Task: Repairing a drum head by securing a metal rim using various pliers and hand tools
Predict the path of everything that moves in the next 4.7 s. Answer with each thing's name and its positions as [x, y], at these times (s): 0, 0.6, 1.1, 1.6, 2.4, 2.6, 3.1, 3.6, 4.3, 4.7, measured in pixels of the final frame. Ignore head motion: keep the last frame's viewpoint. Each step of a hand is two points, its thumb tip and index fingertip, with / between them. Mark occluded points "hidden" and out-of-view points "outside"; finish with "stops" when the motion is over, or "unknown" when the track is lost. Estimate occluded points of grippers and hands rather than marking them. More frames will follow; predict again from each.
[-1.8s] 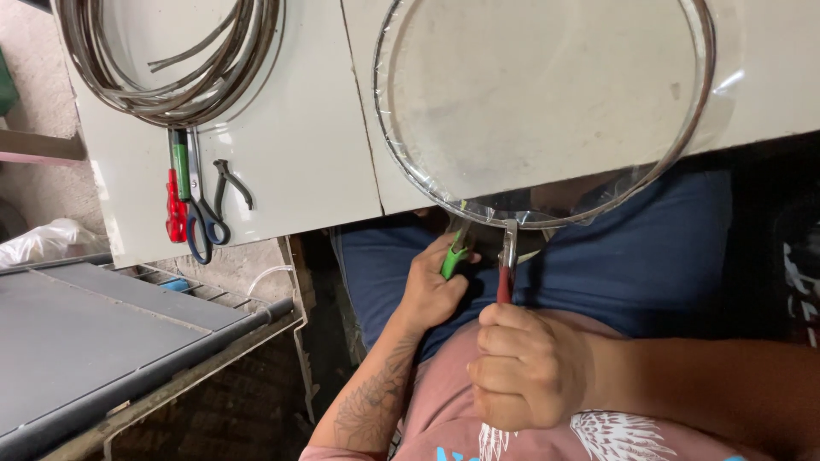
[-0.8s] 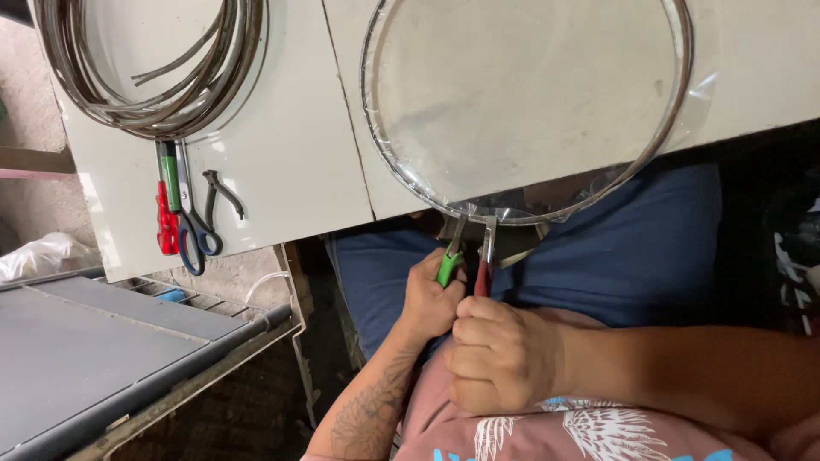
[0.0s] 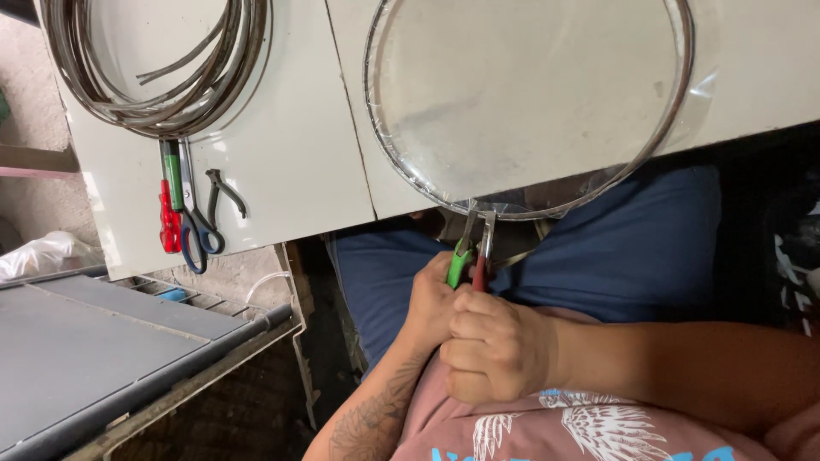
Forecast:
clear drum head with metal rim: [529, 74] [535, 74] [537, 73] [538, 72] [538, 71] [540, 70] [539, 70] [540, 69] [549, 61] [541, 62]
green-handled pliers: [459, 259] [435, 258] [424, 253] [428, 251] [449, 259] [452, 256] [411, 237] [413, 235] [346, 209] [338, 179]
red-handled slip-joint pliers: [480, 274] [485, 274] [488, 274] [487, 272] [488, 272] [488, 270] [490, 272] [491, 273] [497, 262] [477, 297]
left hand: [468, 282]/[471, 280] [435, 291]/[449, 278] [422, 288]/[435, 282] [425, 286]/[436, 285] [444, 294]/[453, 293] [450, 291]/[458, 292] [415, 273]/[426, 261] [413, 271]/[426, 264] [355, 244]/[347, 250] [443, 238]/[447, 275]
right hand: [444, 366]/[478, 377] [449, 361]/[482, 374] [449, 364]/[482, 374] [448, 357]/[484, 369] [447, 353]/[473, 363] [448, 352]/[474, 359] [449, 353]/[480, 363] [449, 345]/[479, 361] [468, 319]/[455, 334] [454, 388]/[465, 388]

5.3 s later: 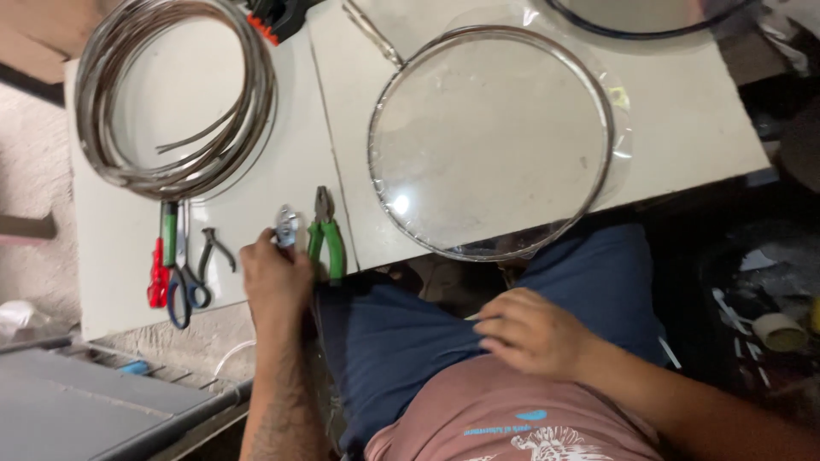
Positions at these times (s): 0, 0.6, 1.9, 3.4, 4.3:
clear drum head with metal rim: [491, 143] [492, 143] [463, 137] stops
left hand: [296, 249]/[273, 233] [463, 273]/[451, 242] [378, 323]/[367, 307] [412, 267]/[387, 283] [418, 285]/[419, 271]
right hand: [482, 343]/[478, 329] [586, 198]/[581, 236] [576, 284]/[582, 251] [580, 185]/[596, 201] [561, 298]/[564, 280]

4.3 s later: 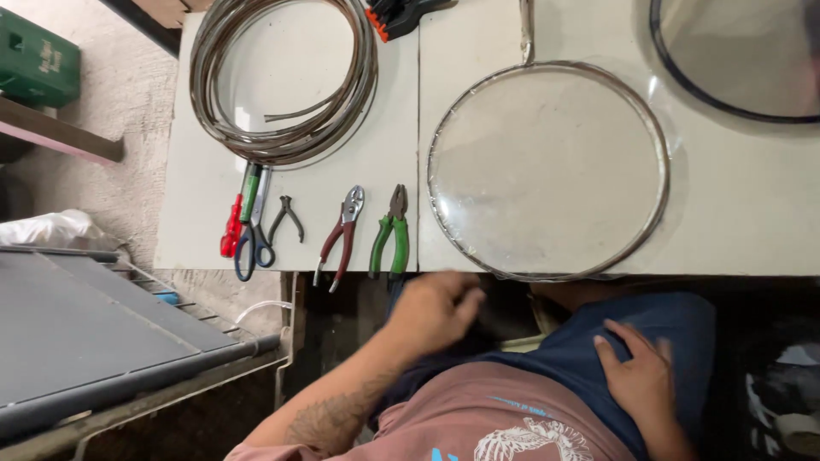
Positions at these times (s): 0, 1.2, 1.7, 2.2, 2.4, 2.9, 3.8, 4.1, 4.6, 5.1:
clear drum head with metal rim: [548, 170] [573, 164] [583, 164] [586, 168] [584, 172] [583, 175] [582, 174] [582, 174] [591, 166] [585, 163]
red-handled slip-joint pliers: [341, 234] [455, 310] [467, 317] [473, 318] [479, 320] [488, 316] [492, 315] [492, 314] [486, 310] [493, 307]
left hand: [479, 295]/[481, 282] [464, 342]/[466, 327] [467, 352]/[474, 336] [471, 354]/[480, 333] [476, 355]/[486, 334] [489, 351]/[498, 328] [502, 341]/[495, 344] [498, 346]/[495, 355] [503, 336]/[493, 347] [495, 328]/[505, 304]
right hand: [599, 340]/[606, 323] [528, 268]/[532, 263] [520, 271]/[530, 268] [518, 261]/[525, 277] [522, 260]/[530, 277] [524, 257]/[531, 273] [522, 255]/[530, 273] [523, 256]/[530, 274] [523, 329]/[534, 320] [486, 349]/[450, 337]

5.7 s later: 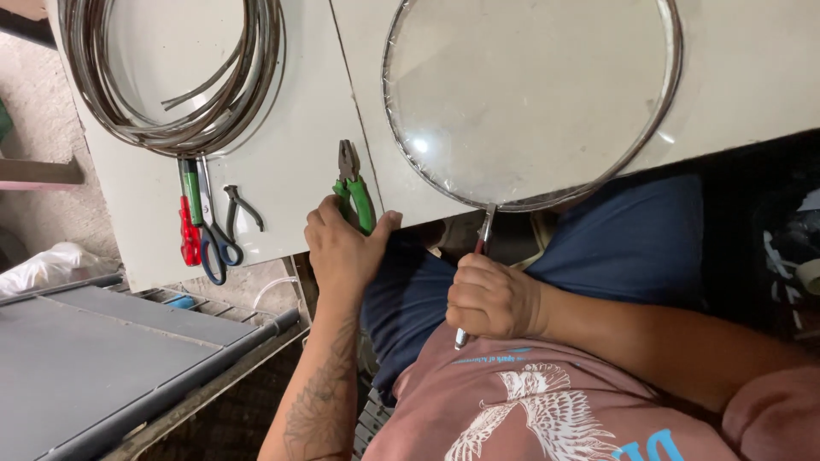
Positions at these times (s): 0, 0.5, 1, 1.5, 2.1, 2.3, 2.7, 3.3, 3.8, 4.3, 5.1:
green-handled pliers: [352, 192] [357, 229] [449, 264] [449, 260] [447, 261] [447, 259] [451, 262] [456, 258] [457, 265] [464, 266] [452, 260]
red-handled slip-joint pliers: [478, 260] [480, 262] [494, 286] [499, 284] [493, 285] [492, 285] [494, 281] [488, 279] [489, 278] [484, 276] [490, 264]
left hand: [397, 216]/[335, 202] [373, 258]/[367, 251] [451, 290]/[470, 264] [452, 279]/[459, 276] [449, 283]/[468, 265] [449, 279]/[469, 260] [450, 281]/[458, 283] [460, 278]/[471, 263] [482, 275]/[448, 291] [484, 280]/[479, 276] [469, 284]/[454, 288]
right hand: [450, 326]/[453, 316] [454, 322]/[464, 320] [461, 347]/[486, 359] [466, 354]/[487, 365] [461, 367]/[482, 370] [459, 364]/[480, 369] [459, 356]/[475, 364] [459, 350]/[473, 355] [459, 340]/[477, 353] [451, 335]/[465, 347] [464, 337]/[465, 334]

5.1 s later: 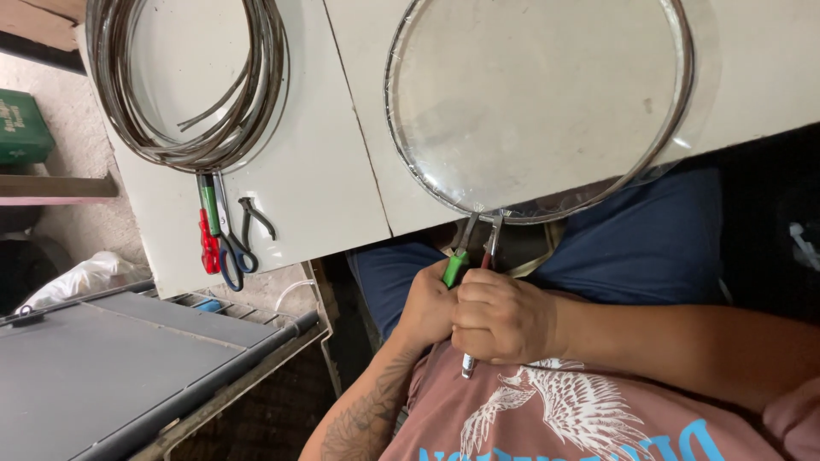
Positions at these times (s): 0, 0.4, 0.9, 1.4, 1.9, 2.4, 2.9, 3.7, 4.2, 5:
green-handled pliers: [457, 262] [447, 255] [433, 247] [427, 250] [421, 254] [443, 254] [440, 259] [459, 267] [464, 270] [415, 249]
red-handled slip-joint pliers: [486, 269] [490, 267] [491, 270] [491, 274] [489, 277] [493, 283] stops
left hand: [475, 287]/[460, 291] [450, 282]/[452, 281] [435, 279]/[440, 276] [430, 283]/[436, 277] [421, 286]/[428, 276] [443, 282]/[442, 273] [436, 288]/[446, 282] [477, 294]/[461, 290] [474, 302]/[463, 297] [425, 271]/[419, 272]
right hand: [459, 341]/[464, 338] [469, 342]/[467, 340] [465, 345]/[468, 342] [468, 357]/[467, 345] [463, 363]/[464, 348] [469, 356]/[477, 355] [462, 347]/[472, 350] [467, 369]/[465, 349] [467, 369]/[463, 351] [468, 355]/[473, 354]

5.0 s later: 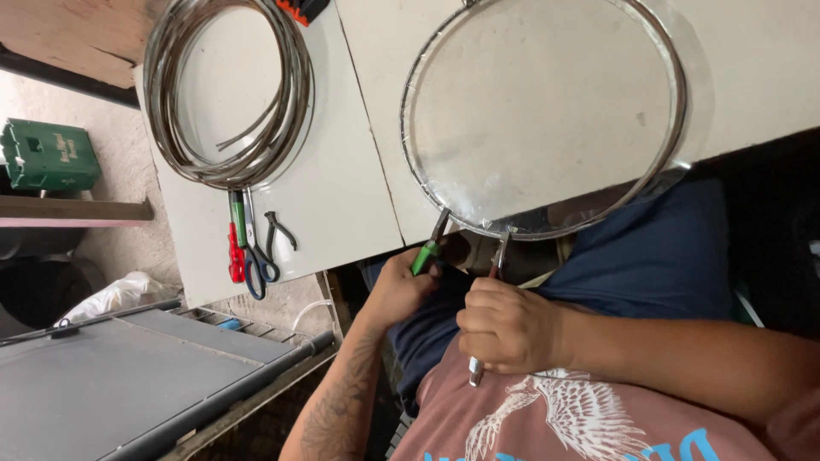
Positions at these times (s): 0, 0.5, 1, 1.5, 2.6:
clear drum head with metal rim: [543, 110] [544, 119] [542, 105] [527, 85] [520, 84]
green-handled pliers: [425, 255] [435, 257] [428, 250] [361, 213] [320, 199]
red-handled slip-joint pliers: [493, 278] [508, 296] [496, 276] [468, 259] [359, 191]
left hand: [435, 276]/[429, 277] [439, 283]/[452, 269] [434, 278]/[450, 254] [377, 234]/[353, 217] [368, 193]/[350, 180]
right hand: [471, 341]/[477, 344] [473, 368]/[507, 374] [465, 340]/[489, 346] [444, 308]/[439, 310] [632, 263]/[632, 234]

